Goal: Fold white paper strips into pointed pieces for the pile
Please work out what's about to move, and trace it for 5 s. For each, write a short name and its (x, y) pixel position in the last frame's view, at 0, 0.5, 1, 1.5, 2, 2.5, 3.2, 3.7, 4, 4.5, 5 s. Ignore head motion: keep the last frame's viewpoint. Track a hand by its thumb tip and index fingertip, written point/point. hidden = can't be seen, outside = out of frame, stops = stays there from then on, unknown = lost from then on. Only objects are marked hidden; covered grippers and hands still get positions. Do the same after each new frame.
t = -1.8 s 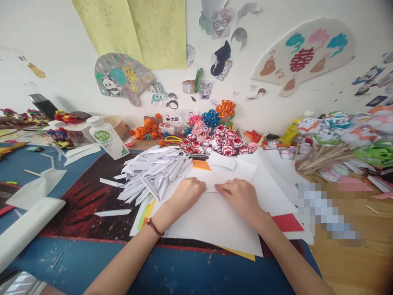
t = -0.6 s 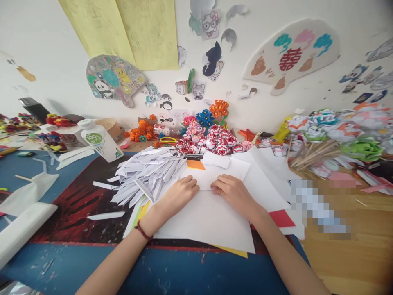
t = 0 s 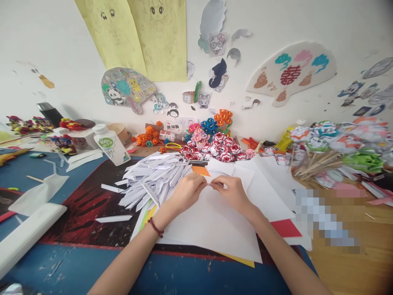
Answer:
narrow folded white paper strip: (209, 184) (204, 184) (160, 157) hidden hidden hidden hidden hidden hidden hidden hidden
creased white paper slip: (221, 167) (221, 167) (221, 167) (219, 167) (221, 168) (209, 166) (209, 166) (214, 169) stops
left hand: (206, 184)/(206, 187) (200, 184)/(201, 189) (165, 162)/(163, 158) (182, 171)/(187, 168) (212, 171)/(214, 170) (211, 164)/(209, 163) (212, 165)/(210, 161) (217, 169)/(214, 171) stops
right hand: (212, 184)/(211, 188) (211, 181)/(208, 185) (226, 167)/(224, 163) (226, 169)/(223, 172) (229, 162)/(228, 165) (213, 170)/(211, 170) (214, 170)/(213, 169) (218, 169)/(216, 169) stops

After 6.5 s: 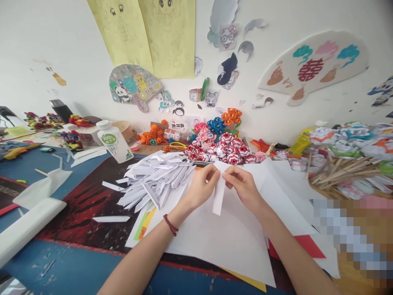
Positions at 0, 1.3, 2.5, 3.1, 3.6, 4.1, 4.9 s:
creased white paper slip: (219, 193) (239, 175) (221, 186) (220, 188) (226, 186) (227, 189) (230, 192)
left hand: (220, 172)/(219, 180) (229, 180)/(226, 192) (220, 173)/(217, 178) (214, 175)/(217, 173) (218, 168)/(218, 173) (221, 172)/(219, 176) (222, 173)/(219, 176)
right hand: (225, 174)/(228, 180) (249, 161)/(249, 167) (220, 180)/(218, 180) (221, 179)/(219, 183) (223, 177)/(221, 180) (222, 178)/(223, 183) (222, 179)/(232, 187)

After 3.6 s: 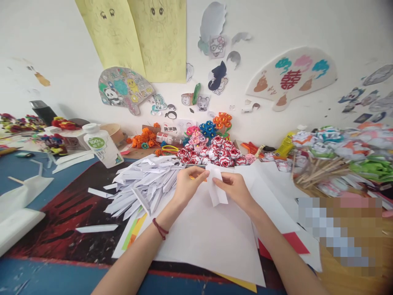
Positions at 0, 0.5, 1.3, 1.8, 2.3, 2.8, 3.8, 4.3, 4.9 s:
creased white paper slip: (217, 188) (218, 191) (221, 194) (221, 194) (222, 193) (221, 192) (221, 166) (229, 166) (218, 164)
left hand: (209, 171)/(209, 175) (212, 175)/(210, 178) (212, 175)/(210, 178) (209, 174)/(209, 179) (210, 176)/(210, 182) (209, 176)/(208, 182) (211, 176)/(209, 179) (209, 184)/(211, 187) (211, 183)/(214, 184)
right hand: (214, 179)/(212, 182) (213, 180)/(214, 186) (213, 181)/(222, 189) (213, 182)/(219, 189) (215, 180)/(220, 187) (215, 178)/(215, 182) (221, 172)/(220, 177) (220, 175)/(223, 182) (222, 177)/(224, 182)

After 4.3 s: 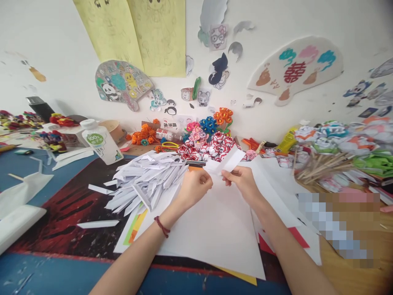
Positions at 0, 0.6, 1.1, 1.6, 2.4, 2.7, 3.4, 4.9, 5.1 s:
creased white paper slip: (230, 162) (219, 160) (218, 161) (222, 161) (224, 162) (225, 163) (226, 163) (216, 174) (214, 177)
left hand: (210, 180)/(212, 183) (211, 180)/(214, 181) (216, 174)/(208, 161) (215, 171)/(210, 177) (215, 172)/(212, 177) (214, 172)/(212, 177) (217, 175)/(215, 182) (208, 169)/(207, 172) (208, 171)/(207, 175)
right hand: (221, 172)/(223, 178) (223, 173)/(225, 179) (217, 175)/(215, 177) (216, 176)/(213, 176) (217, 175)/(213, 176) (217, 175)/(213, 176) (219, 174)/(219, 177) (211, 182)/(212, 187) (214, 175)/(211, 180)

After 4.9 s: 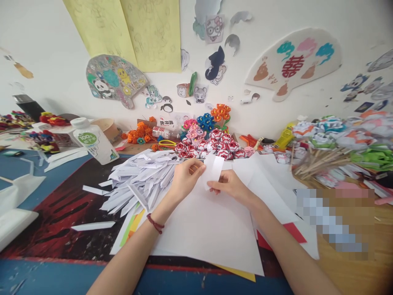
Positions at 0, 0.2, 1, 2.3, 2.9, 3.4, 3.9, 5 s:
creased white paper slip: (214, 172) (212, 175) (213, 179) (214, 185) (214, 186) (214, 188) (216, 188) (220, 184)
right hand: (209, 181)/(210, 185) (212, 173)/(209, 178) (210, 175)/(210, 180) (210, 177)/(208, 181) (210, 177)/(207, 180) (209, 180)/(207, 182) (211, 177)/(212, 182) (215, 175)/(219, 181)

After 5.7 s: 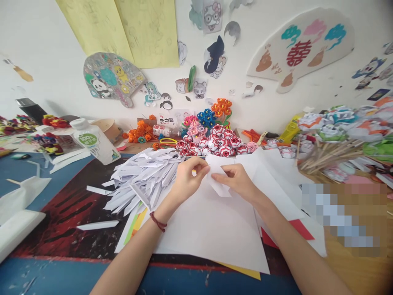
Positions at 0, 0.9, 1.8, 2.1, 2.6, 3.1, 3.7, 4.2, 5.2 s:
creased white paper slip: (219, 180) (216, 155) (212, 158) (213, 155) (216, 159) (218, 161) (219, 164) (220, 160) (224, 159)
left hand: (209, 168)/(210, 170) (217, 170)/(216, 173) (209, 170)/(211, 171) (210, 167)/(210, 168) (211, 168)/(211, 169) (210, 169)/(211, 171) (209, 170)/(211, 173) (212, 166)/(210, 172) (217, 171)/(213, 178)
right hand: (214, 176)/(217, 182) (222, 163)/(220, 163) (221, 167)/(221, 171) (220, 167)/(219, 171) (217, 171)/(216, 174) (217, 174)/(214, 176) (215, 173)/(213, 177) (216, 172)/(214, 174) (219, 171)/(219, 174)

